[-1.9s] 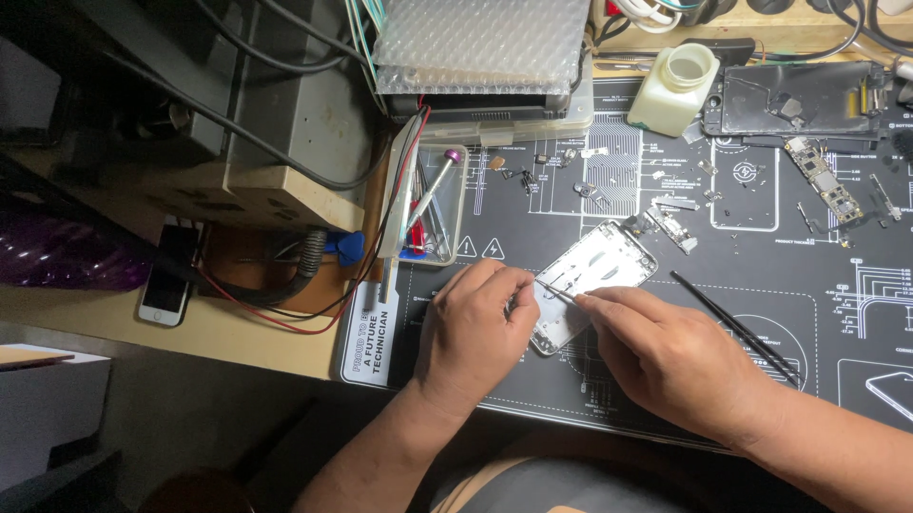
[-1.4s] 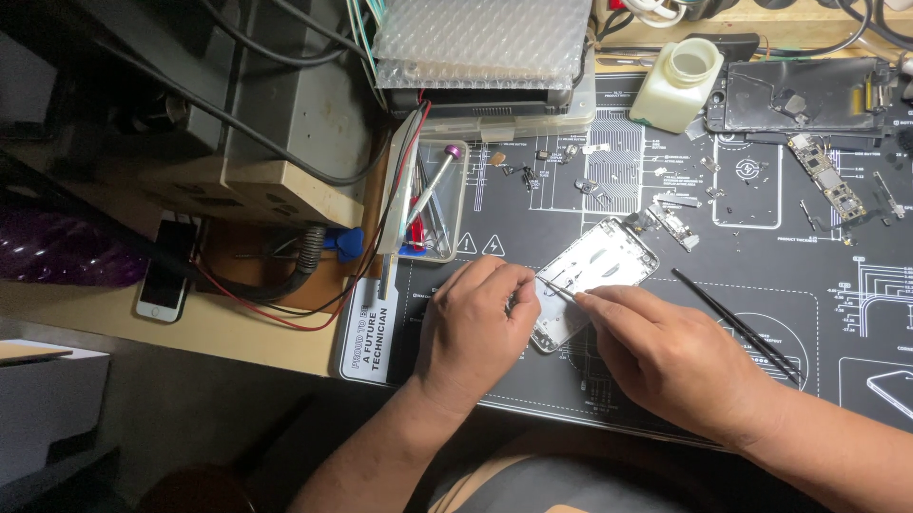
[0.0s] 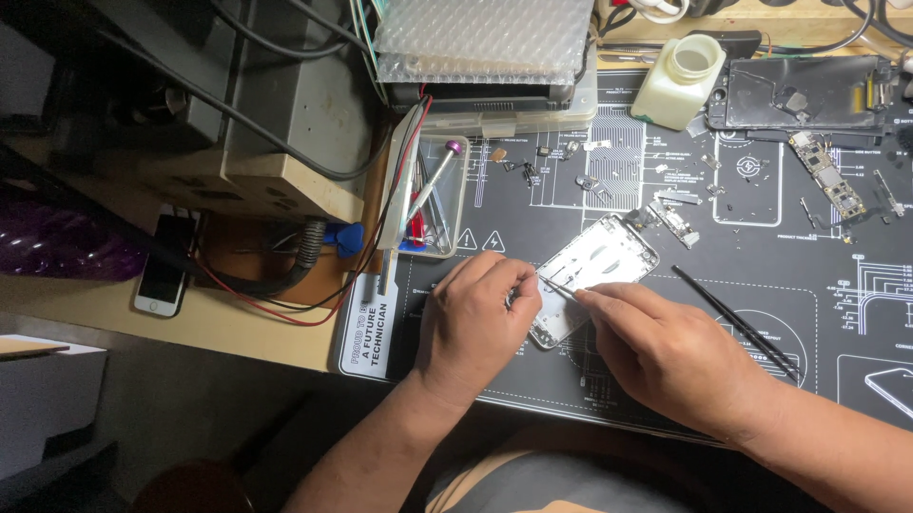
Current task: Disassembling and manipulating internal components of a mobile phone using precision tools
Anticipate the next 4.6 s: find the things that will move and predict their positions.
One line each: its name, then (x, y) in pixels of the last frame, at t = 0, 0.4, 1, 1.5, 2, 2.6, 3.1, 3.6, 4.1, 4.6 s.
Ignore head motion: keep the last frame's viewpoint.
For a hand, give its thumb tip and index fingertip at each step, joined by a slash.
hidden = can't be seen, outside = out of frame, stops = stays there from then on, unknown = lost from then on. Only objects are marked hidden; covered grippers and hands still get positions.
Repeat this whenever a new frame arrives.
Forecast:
left hand: (522, 277)/(525, 281) (522, 274)/(524, 283) (521, 275)/(526, 283) (522, 277)/(527, 278) (535, 278)/(551, 258) (537, 271)/(542, 270) (540, 273)/(543, 273) stops
right hand: (606, 325)/(580, 296) (605, 325)/(581, 296) (606, 323)/(582, 294) (613, 328)/(591, 292) stops

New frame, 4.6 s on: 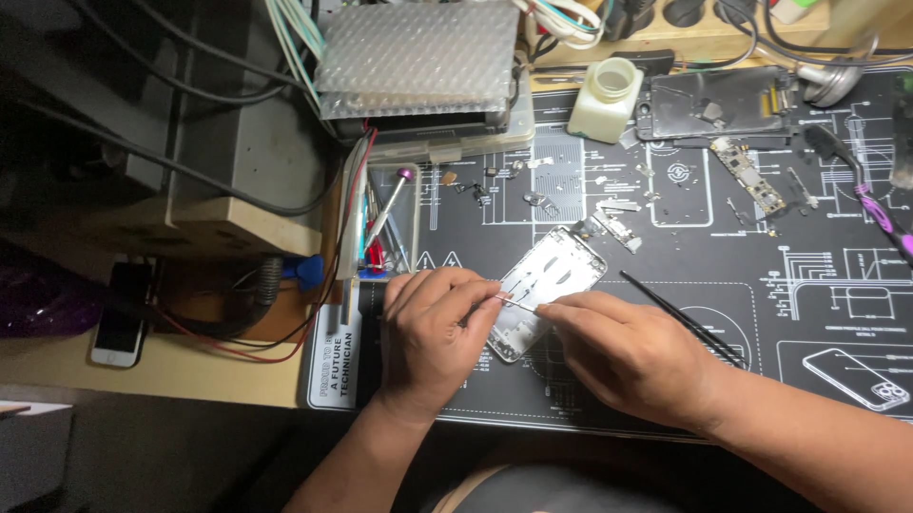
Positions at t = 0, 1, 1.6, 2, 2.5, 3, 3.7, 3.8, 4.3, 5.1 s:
left hand: (497, 293)/(496, 295) (481, 296)/(488, 287) stops
right hand: (567, 341)/(544, 312) (562, 337)/(542, 308) (561, 332)/(539, 306) (562, 333)/(538, 305) (568, 353)/(528, 306) (533, 329)/(560, 355) (546, 328)/(539, 289) (532, 330)/(556, 311) (546, 335)/(559, 347) (540, 331)/(559, 353)

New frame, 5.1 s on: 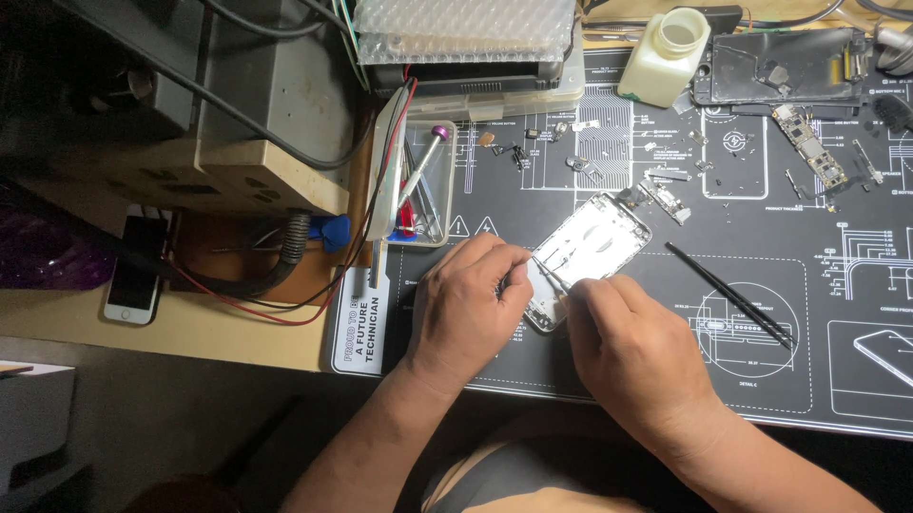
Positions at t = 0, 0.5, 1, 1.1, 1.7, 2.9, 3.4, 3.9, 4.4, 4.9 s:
silver phone back housing: (582, 256) (583, 256) (583, 256) (583, 256) (560, 296) stops
silver precision screwdriver: (562, 285) (566, 285) (568, 289) (573, 291) (621, 222) (596, 290) (594, 292) (601, 294) (593, 293) (592, 294)
left hand: (514, 266)/(523, 265) (511, 264)/(522, 266) (509, 266)/(523, 263) (510, 267)/(522, 263) (498, 278)/(515, 269) (533, 270)/(526, 263) (532, 272)/(522, 270) stops
right hand: (577, 302)/(598, 325) (573, 299)/(596, 318) (571, 301)/(574, 304) (569, 303)/(576, 302) (620, 236)/(625, 230) (605, 300)/(602, 293) (599, 299)/(598, 292) (596, 306)/(593, 295) stops

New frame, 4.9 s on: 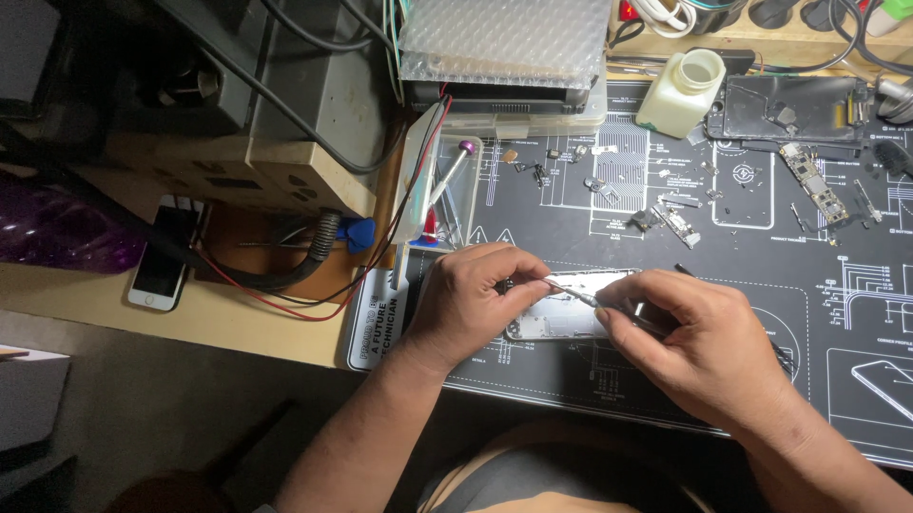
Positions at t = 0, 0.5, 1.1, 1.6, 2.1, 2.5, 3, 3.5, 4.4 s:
silver phone back housing: (571, 306) (574, 306) (580, 309) (602, 302) (601, 301) (596, 294) stops
silver precision screwdriver: (606, 308) (622, 310) (636, 321) (604, 347) (602, 347) (605, 314) stops
left hand: (545, 288)/(540, 281) (539, 272)/(534, 257) (528, 285)/(521, 287) (528, 319)/(531, 324) (525, 323)/(530, 326) (523, 255)/(545, 264) (536, 257)/(555, 271) (534, 259)/(554, 276) (529, 259)/(549, 273)
right hand: (607, 314)/(605, 308) (619, 319)/(620, 308) (622, 325)/(616, 314) (602, 362)/(602, 341) (600, 364)/(599, 340) (600, 327)/(601, 306) (597, 322)/(593, 303) (594, 321)/(592, 303) (599, 325)/(600, 308)

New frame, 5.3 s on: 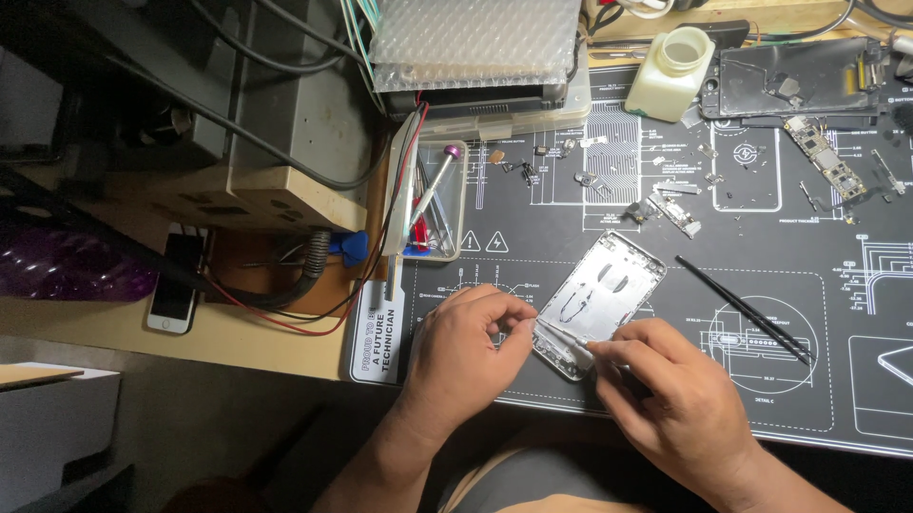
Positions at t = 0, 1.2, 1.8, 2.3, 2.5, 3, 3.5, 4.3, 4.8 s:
silver precision screwdriver: (592, 351) (578, 345) (578, 352) (578, 346) (576, 347) (588, 344) (600, 349) (585, 345) (763, 248)
left hand: (520, 323)/(531, 320) (520, 323)/(531, 323) (519, 322)/(530, 320) (519, 322)/(530, 322) (518, 323)/(530, 323) (522, 323)/(531, 324) (522, 323)/(531, 322) (523, 326)/(533, 321) (591, 369)/(560, 289)
right hand: (601, 374)/(595, 350) (599, 369)/(586, 336) (588, 366)/(612, 375) (587, 362)/(595, 346) (587, 362)/(605, 372) (584, 354)/(587, 343) (579, 350)/(591, 321) (591, 357)/(602, 363) (750, 272)/(755, 247)

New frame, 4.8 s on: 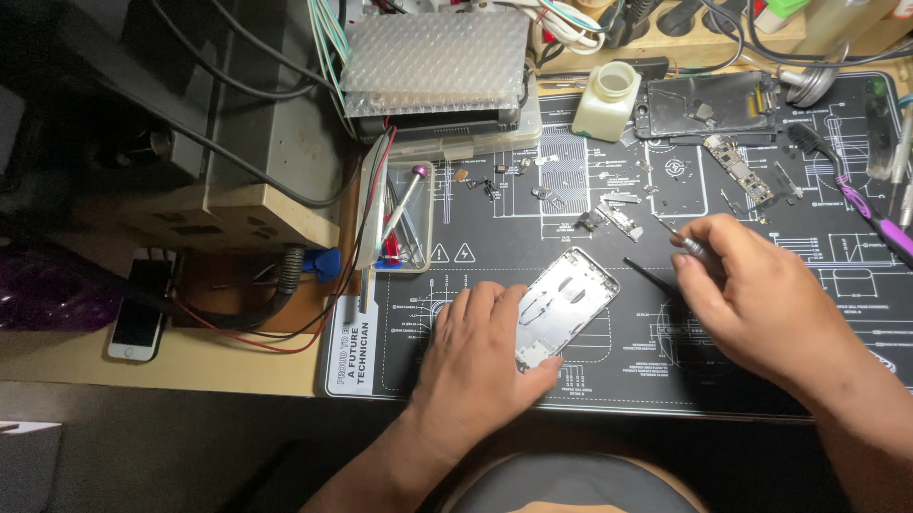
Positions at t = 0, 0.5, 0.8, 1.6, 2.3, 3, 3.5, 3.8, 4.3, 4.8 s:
silver phone back housing: (558, 311) (548, 338) (557, 329) stops
silver precision screwdriver: (693, 247) (627, 213) (667, 210) (646, 233) (561, 249) (555, 263) (554, 295) (559, 304) (563, 307) (553, 306)
black and silver flex cable assembly: (612, 218) (599, 219) (613, 216) (595, 271) (531, 280) (528, 283) (525, 286) stops
left hand: (554, 365)/(522, 293) (511, 373)/(539, 305) (507, 348)/(562, 284) (455, 271)/(484, 233) (490, 281)/(500, 269) (518, 295)/(530, 278) (527, 309)/(518, 269) (535, 322)/(522, 264) (533, 321)/(524, 270) (524, 315)/(522, 284)
right hand: (684, 267)/(687, 246) (620, 233)/(647, 231) (642, 232)/(651, 229) (620, 267)/(628, 268) (555, 271)/(563, 264) (553, 275)/(557, 270) (574, 287)/(547, 266) (576, 282)/(545, 264) (566, 285)/(545, 266) (570, 287)/(545, 273)

